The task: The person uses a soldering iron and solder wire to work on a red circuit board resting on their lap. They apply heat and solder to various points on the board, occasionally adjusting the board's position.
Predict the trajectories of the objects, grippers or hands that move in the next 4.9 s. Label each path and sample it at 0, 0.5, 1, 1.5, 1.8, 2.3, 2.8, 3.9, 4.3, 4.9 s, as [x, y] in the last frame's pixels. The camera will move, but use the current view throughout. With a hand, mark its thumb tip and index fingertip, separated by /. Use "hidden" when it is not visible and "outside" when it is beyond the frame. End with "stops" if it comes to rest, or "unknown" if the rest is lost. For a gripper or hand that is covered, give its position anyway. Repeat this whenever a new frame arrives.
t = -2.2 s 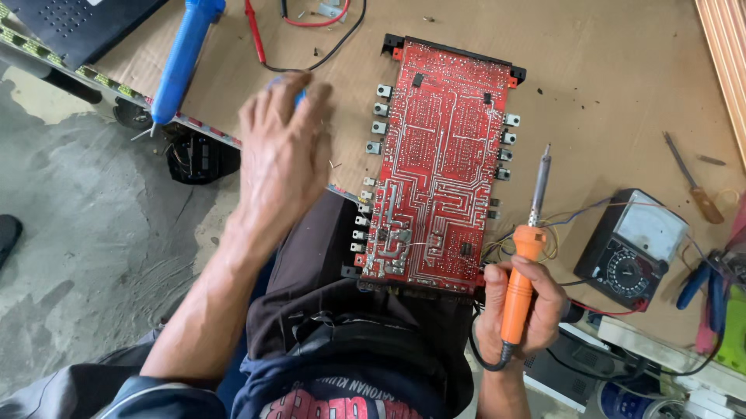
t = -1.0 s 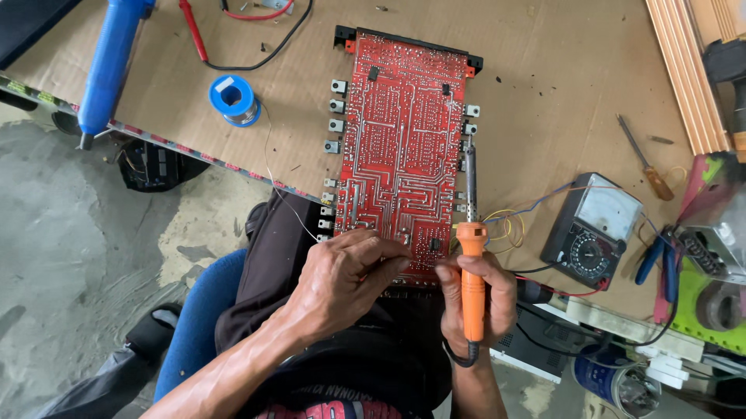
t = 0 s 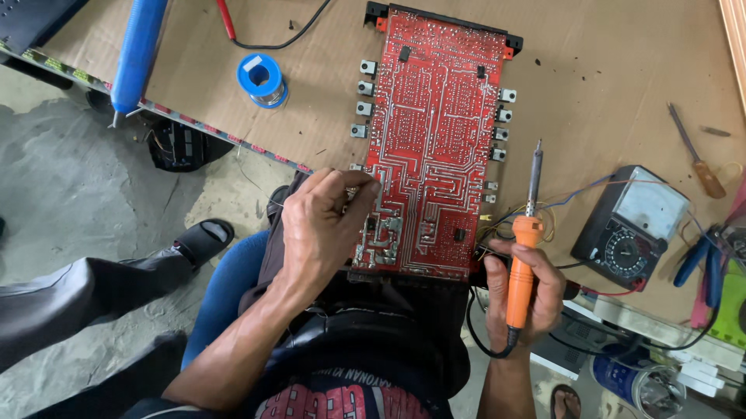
red circuit board: [434, 147] [434, 145] [434, 146] [433, 149] [430, 140] [430, 138] [430, 133] [430, 133] [430, 133] [432, 121]
orange soldering iron: [525, 247] [514, 244] [499, 244] [515, 244] [513, 236] [547, 214] [482, 200] [501, 209] [519, 216] [487, 222]
thin solder wire strand: [261, 192] [281, 196] [274, 188] [284, 187] [294, 174] [271, 172] [316, 176] [316, 169] [319, 173] [291, 161]
left hand: [373, 186]/[370, 184] [390, 181]/[384, 177] [379, 153]/[372, 155] [380, 158]/[377, 155] [385, 154]/[381, 153] [374, 156]/[373, 153] [427, 218]/[424, 211] [433, 221]/[430, 212] [426, 214]/[426, 205] [394, 142]/[389, 141]
right hand: [492, 261]/[520, 254] [475, 260]/[507, 248] [461, 253]/[492, 241] [475, 254]/[509, 245] [477, 247]/[510, 237] [526, 238]/[545, 223] [458, 221]/[472, 208] [474, 227]/[495, 217] [491, 227]/[513, 222] [465, 241]/[499, 218]

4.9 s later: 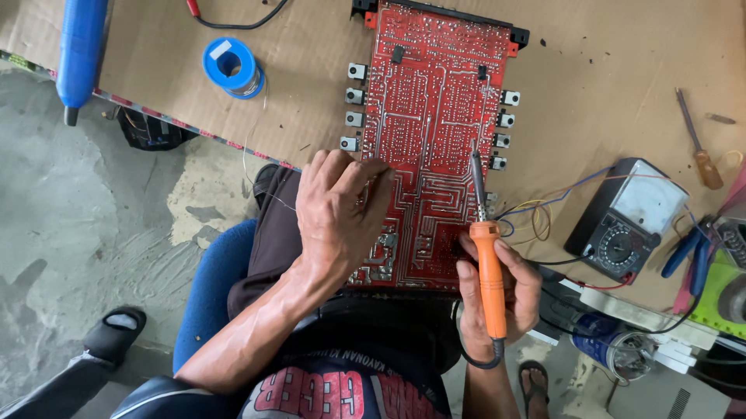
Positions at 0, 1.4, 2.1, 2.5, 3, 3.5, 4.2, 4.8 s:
red circuit board: [431, 149] [434, 133] stops
orange soldering iron: [486, 250] [491, 260] [486, 261] [485, 260] [490, 263] [489, 260] [499, 265] [495, 268]
thin solder wire strand: [277, 199] [299, 194] [298, 196] [299, 197] [300, 197] [300, 196] [299, 194] [309, 191]
left hand: [389, 171]/[383, 171] [404, 178]/[399, 176] [400, 175]/[397, 175] [401, 175]/[397, 175] [405, 175]/[400, 177] [403, 174]/[400, 175] [408, 179]/[404, 177] [422, 179]/[419, 179]
right hand: [463, 269]/[499, 247] [489, 270]/[501, 255] [486, 269]/[497, 256] [485, 269]/[498, 254] [491, 270]/[501, 256] [490, 270]/[501, 254] [500, 274]/[511, 262] [495, 276]/[507, 264]

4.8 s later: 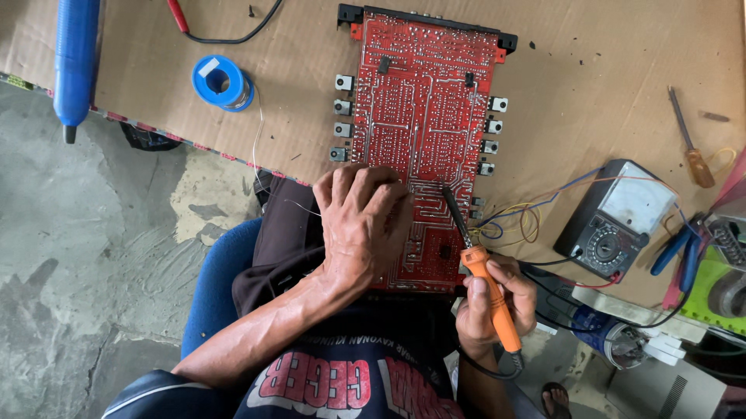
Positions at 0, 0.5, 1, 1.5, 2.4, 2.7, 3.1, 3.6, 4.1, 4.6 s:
orange soldering iron: [481, 274] [481, 272] [481, 271] [481, 271] [496, 262] [491, 263] [502, 260] [530, 239] [531, 225] [532, 224]
right hand: [481, 282]/[493, 269] [480, 280]/[492, 267] [480, 280]/[491, 266] [481, 280]/[492, 267] [489, 272]/[513, 255] [475, 268]/[503, 259] [496, 272]/[514, 255] [537, 252]/[541, 232] [540, 229]/[540, 218] [541, 231]/[541, 219]

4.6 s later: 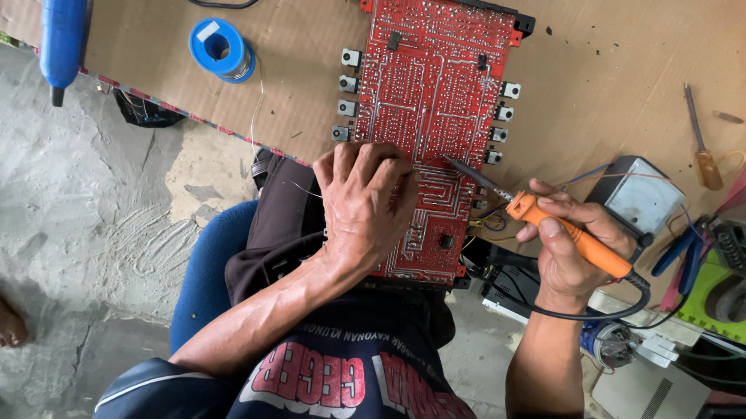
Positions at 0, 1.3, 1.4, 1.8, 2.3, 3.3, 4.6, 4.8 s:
orange soldering iron: [537, 215] [534, 215] [535, 215] [540, 215] [536, 216] [513, 234] [519, 226] [519, 225]
right hand: [547, 223]/[548, 211] [543, 223]/[548, 209] [544, 224]/[547, 208] [549, 224]/[554, 213] [546, 224]/[550, 212] [508, 245]/[520, 226] [516, 237]/[525, 218] [520, 236]/[523, 219]

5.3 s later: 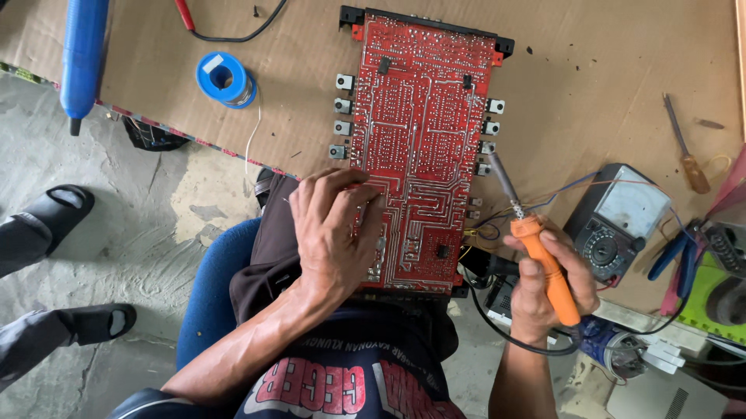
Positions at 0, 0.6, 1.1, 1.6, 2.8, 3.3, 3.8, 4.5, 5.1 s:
red circuit board: [417, 156] [422, 162] [426, 157] [427, 158] [424, 159] [419, 173] [417, 166] [417, 166] [421, 173]
orange soldering iron: [534, 243] [506, 240] [495, 256] [492, 263] [531, 232] [550, 235] [511, 225] [455, 211] [520, 175]
thin solder wire strand: [249, 172] [280, 205] [292, 209] [291, 208] [288, 208] [262, 177] [235, 194] [307, 206] [256, 159]
left hand: [382, 198]/[378, 197] [351, 229]/[350, 220] [354, 232]/[351, 226] [353, 231]/[352, 225] [354, 232]/[352, 226] [353, 230]/[351, 225] [311, 201]/[307, 205] [410, 227]/[410, 218] [362, 127]/[360, 126]
right hand: [528, 259]/[548, 240] [444, 254]/[501, 234] [435, 253]/[488, 249] [433, 259]/[485, 256] [478, 235]/[527, 227] [523, 263]/[553, 235] [627, 354]/[627, 325] [430, 223]/[430, 221] [467, 188]/[509, 167]

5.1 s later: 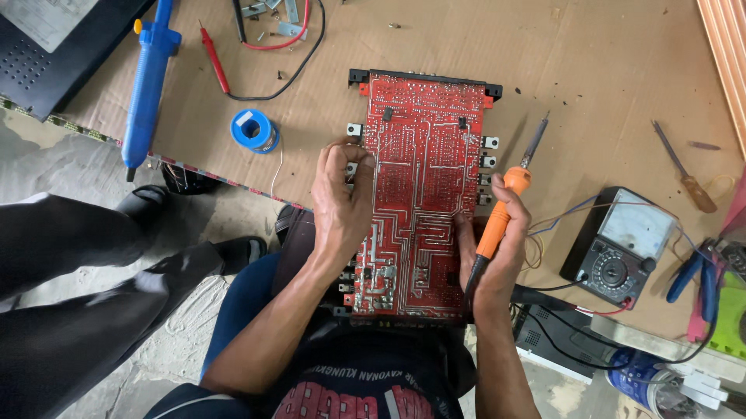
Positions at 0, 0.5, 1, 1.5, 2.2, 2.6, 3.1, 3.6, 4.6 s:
red circuit board: [420, 198] [425, 200] [422, 204] [422, 204] [422, 194] [418, 186] stops
orange soldering iron: [509, 196] [523, 211] [469, 219] [478, 207] [505, 185] [490, 170] [476, 176] stops
thin solder wire strand: [276, 192] [270, 204] [309, 229] [307, 227] [286, 181] [284, 172] stops
left hand: [367, 161]/[365, 161] [360, 168]/[361, 164] [426, 231]/[430, 224] [417, 206]/[415, 200] [389, 127]/[379, 126] [392, 135]/[383, 142] stops
right hand: [464, 210]/[499, 189] [475, 221]/[507, 206] [438, 234]/[450, 230] [460, 214]/[460, 214] [471, 197]/[490, 182] [483, 182]/[499, 166] [475, 180]/[486, 172] [471, 181]/[483, 171] [467, 179]/[478, 170]

